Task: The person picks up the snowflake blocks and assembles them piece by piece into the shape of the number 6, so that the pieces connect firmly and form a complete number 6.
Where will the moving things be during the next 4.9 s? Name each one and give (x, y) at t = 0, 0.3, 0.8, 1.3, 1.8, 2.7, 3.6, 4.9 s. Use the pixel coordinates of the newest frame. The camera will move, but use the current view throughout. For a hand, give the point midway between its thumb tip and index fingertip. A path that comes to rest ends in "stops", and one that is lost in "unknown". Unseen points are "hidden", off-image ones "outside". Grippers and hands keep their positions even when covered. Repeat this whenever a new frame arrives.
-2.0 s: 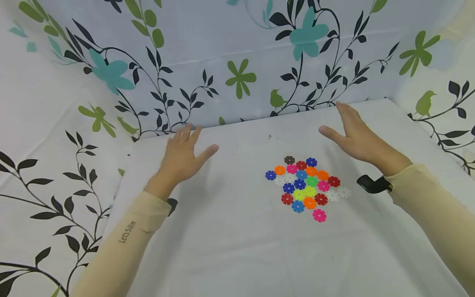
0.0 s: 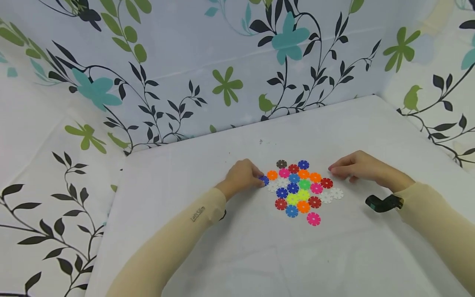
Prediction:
dark blue snowflake block: (264, 181) (263, 180) (258, 179) (247, 180) (247, 183) (251, 185) (249, 185) (243, 194)
red snowflake block: (327, 183) (326, 183) (325, 183) (323, 183) (288, 174) (260, 176) (253, 176) (246, 187)
left hand: (259, 180) (259, 180) (253, 179) (241, 181) (242, 181) (245, 185) (243, 185) (243, 182)
right hand: (325, 171) (323, 178) (322, 183) (320, 183) (285, 179) (255, 179) (248, 175) (253, 169)

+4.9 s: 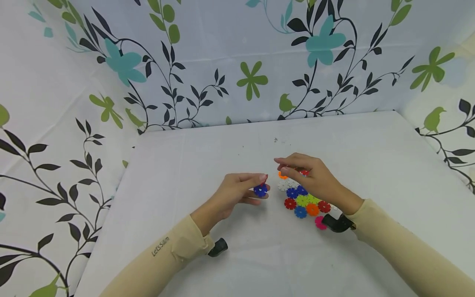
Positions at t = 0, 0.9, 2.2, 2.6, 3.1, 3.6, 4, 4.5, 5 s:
dark blue snowflake block: (260, 190) (254, 184) (248, 179) (249, 181) (249, 181) (248, 183) (249, 185) (250, 187) (251, 189)
red snowflake block: (265, 184) (255, 175) (246, 170) (247, 172) (247, 172) (249, 175) (251, 178) (253, 181) (258, 186)
orange snowflake block: (328, 183) (328, 183) (328, 183) (327, 182) (326, 181) (326, 182) (327, 182) (305, 179) (277, 180)
left hand: (263, 178) (253, 173) (244, 169) (244, 170) (245, 171) (246, 172) (247, 176) (252, 183) (257, 189)
right hand: (274, 167) (309, 148) (321, 175) (322, 180) (320, 183) (321, 183) (322, 180) (302, 178) (275, 179)

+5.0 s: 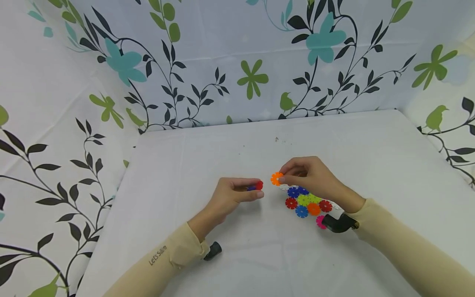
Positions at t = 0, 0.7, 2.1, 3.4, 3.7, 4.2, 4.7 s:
dark blue snowflake block: (252, 188) (256, 188) (259, 201) (250, 200) stops
red snowflake block: (259, 186) (262, 185) (262, 190) (253, 189) stops
orange snowflake block: (278, 179) (271, 178) (264, 181) (255, 180) stops
left hand: (258, 188) (260, 188) (263, 188) (249, 178) stops
right hand: (276, 178) (271, 177) (262, 181) (303, 153) (316, 149) (320, 155) (318, 160)

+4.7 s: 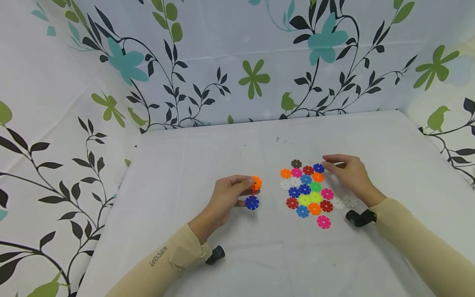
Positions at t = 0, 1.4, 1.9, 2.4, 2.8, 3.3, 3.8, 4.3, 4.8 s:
dark blue snowflake block: (252, 203) (253, 202) (256, 202) (258, 203) (261, 204) stops
red snowflake block: (254, 192) (253, 191) (256, 192) (258, 194) (261, 195) stops
dark blue snowflake block: (318, 168) (319, 169) (308, 166) (294, 168) (285, 172) (274, 175) (271, 176) (270, 177) (268, 179)
left hand: (250, 181) (249, 180) (250, 180) (252, 181) (255, 183) (258, 183) stops
right hand: (319, 160) (317, 167) (307, 163) (294, 168) (283, 171) (274, 174) (270, 174) stops

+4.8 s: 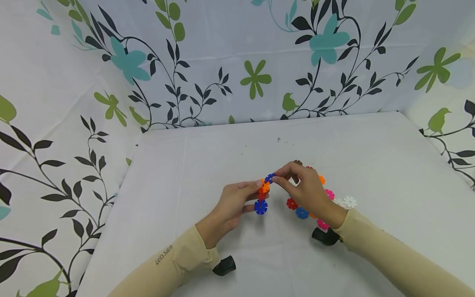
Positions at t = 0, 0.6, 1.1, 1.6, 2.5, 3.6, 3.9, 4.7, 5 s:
dark blue snowflake block: (260, 207) (260, 208) (261, 212) (261, 210) (267, 203) (271, 203) (273, 202) (270, 207) (269, 209)
orange snowflake block: (264, 188) (264, 188) (263, 193) (256, 191) (254, 189) (256, 190) stops
dark blue snowflake block: (269, 179) (272, 180) (270, 181) (260, 180) (254, 177) (254, 178) (254, 179) (255, 181) (258, 181)
left hand: (260, 183) (261, 182) (263, 184) (255, 182) (251, 178) (251, 179) (251, 180) (252, 181) (256, 182)
right hand: (271, 177) (272, 180) (271, 178) (291, 160) (306, 152) (294, 179) (292, 184) (291, 182) (285, 178)

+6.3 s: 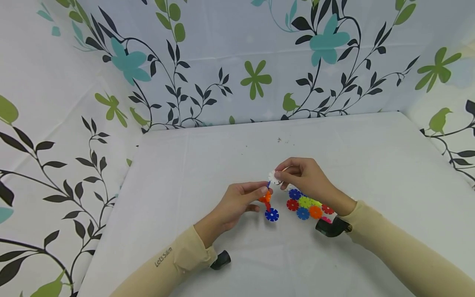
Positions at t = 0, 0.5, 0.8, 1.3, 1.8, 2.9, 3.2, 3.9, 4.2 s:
dark blue snowflake block: (272, 214) (271, 216) (270, 214) (272, 215) (272, 216) (278, 210) (282, 206) (281, 209) (276, 209)
dark blue snowflake block: (269, 185) (269, 187) (268, 185) (266, 185) (266, 186) (261, 189) (262, 188) (259, 188) (257, 186)
white snowflake block: (274, 177) (273, 180) (271, 178) (269, 180) (267, 179) (260, 180) (259, 180) (256, 180) (255, 178)
left hand: (263, 187) (265, 188) (264, 187) (264, 186) (263, 187) (255, 181) (255, 182) (253, 181) (251, 179)
right hand: (271, 174) (269, 176) (268, 175) (266, 176) (264, 178) (284, 165) (291, 157) (304, 151) (308, 154)

